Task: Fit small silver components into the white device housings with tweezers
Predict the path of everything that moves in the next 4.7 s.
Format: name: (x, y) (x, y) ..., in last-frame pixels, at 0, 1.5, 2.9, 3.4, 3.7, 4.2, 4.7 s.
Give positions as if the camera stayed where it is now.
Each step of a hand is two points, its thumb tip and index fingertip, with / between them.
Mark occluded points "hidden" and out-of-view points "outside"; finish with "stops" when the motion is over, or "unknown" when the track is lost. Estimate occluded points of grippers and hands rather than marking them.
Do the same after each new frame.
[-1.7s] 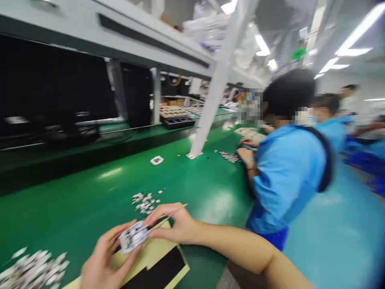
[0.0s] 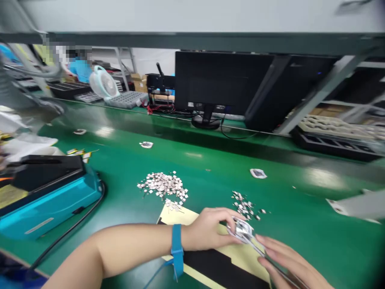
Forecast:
metal tweezers with yellow end: (274, 262) (309, 273) (302, 272) (301, 267) (301, 271) (308, 288) (307, 280)
left hand: (246, 244)/(234, 233) (245, 252)/(240, 244) (244, 251)/(243, 235) (244, 247)/(244, 235) stops
right hand: (260, 256)/(258, 248) (266, 260)/(274, 255) (263, 260)/(267, 256) (262, 257)/(267, 255) (263, 260)/(266, 257) (262, 262)/(264, 260) (264, 260)/(267, 259)

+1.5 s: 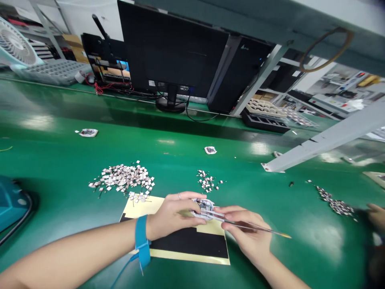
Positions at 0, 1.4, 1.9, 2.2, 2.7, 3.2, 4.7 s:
metal tweezers with yellow end: (248, 226) (244, 226) (244, 222) (243, 225) (247, 236) (247, 231) hidden
white device housing: (204, 209) (203, 207) (204, 205) (204, 205) (203, 205) (204, 206) (152, 138)
left hand: (205, 224)/(202, 218) (205, 223)/(204, 210) (205, 219)/(205, 209) (205, 219)/(205, 208) (204, 221)/(203, 209) (204, 221)/(203, 209) (150, 137)/(148, 137)
right hand: (221, 225)/(226, 220) (218, 226)/(221, 222) (218, 224)/(221, 221) (219, 225)/(221, 223) stops

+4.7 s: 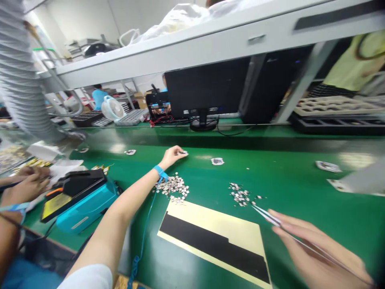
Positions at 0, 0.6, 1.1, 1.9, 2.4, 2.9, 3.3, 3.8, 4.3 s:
metal tweezers with yellow end: hidden (300, 248) (317, 235) (293, 244) (287, 237) (283, 230) (290, 233) (290, 240) (291, 243)
white device housing: (184, 153) (163, 153) stops
white device housing: (217, 161) (218, 160) (241, 207) (241, 215) stops
left hand: (185, 153)/(184, 153) (217, 165)/(218, 156) (239, 212)/(243, 191) (243, 229)/(243, 221) (240, 228)/(230, 224) (239, 229)/(232, 228) (242, 234)/(237, 226) (243, 235)/(238, 222) (242, 236)/(237, 222)

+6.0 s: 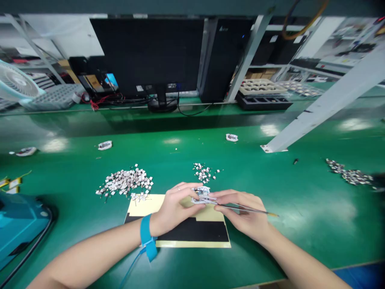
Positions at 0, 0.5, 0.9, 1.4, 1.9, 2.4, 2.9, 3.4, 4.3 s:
metal tweezers with yellow end: (241, 208) (253, 219) (261, 240) (276, 238) (293, 214) (218, 197) (223, 218) (223, 201) (219, 200)
white device housing: (202, 195) (190, 138) (177, 141) (169, 140) stops
white device housing: (232, 137) (232, 137) (232, 137) (232, 138) (223, 147) (181, 197) (181, 189) (184, 193) (184, 194)
left hand: (203, 205)/(199, 202) (195, 142)/(187, 142) (182, 138)/(181, 135) (230, 140)/(230, 134) (217, 155)/(214, 133) (189, 206)/(186, 184) (186, 200)/(183, 198) (189, 207)/(181, 204) (188, 208)/(184, 207)
right hand: (217, 207)/(217, 206) (231, 216)/(231, 211) (235, 226)/(234, 227) (255, 228)/(255, 228) (250, 201)/(264, 201) (196, 201)/(195, 196) (199, 212)/(195, 208) (199, 206)/(198, 201) (198, 204)/(199, 201)

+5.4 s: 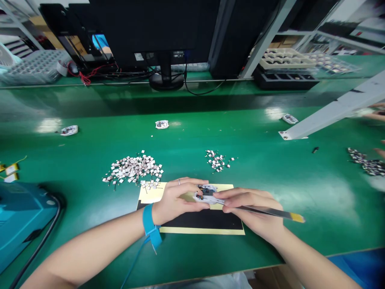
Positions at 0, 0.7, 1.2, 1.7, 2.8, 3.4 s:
metal tweezers with yellow end: (256, 210) (255, 207) (255, 206) (256, 210) (251, 199) (249, 198)
right hand: (225, 210)/(225, 210) (225, 208)/(225, 208) (225, 208)/(226, 208) (225, 209)/(226, 211) (222, 203)/(224, 202) (221, 201)/(226, 200)

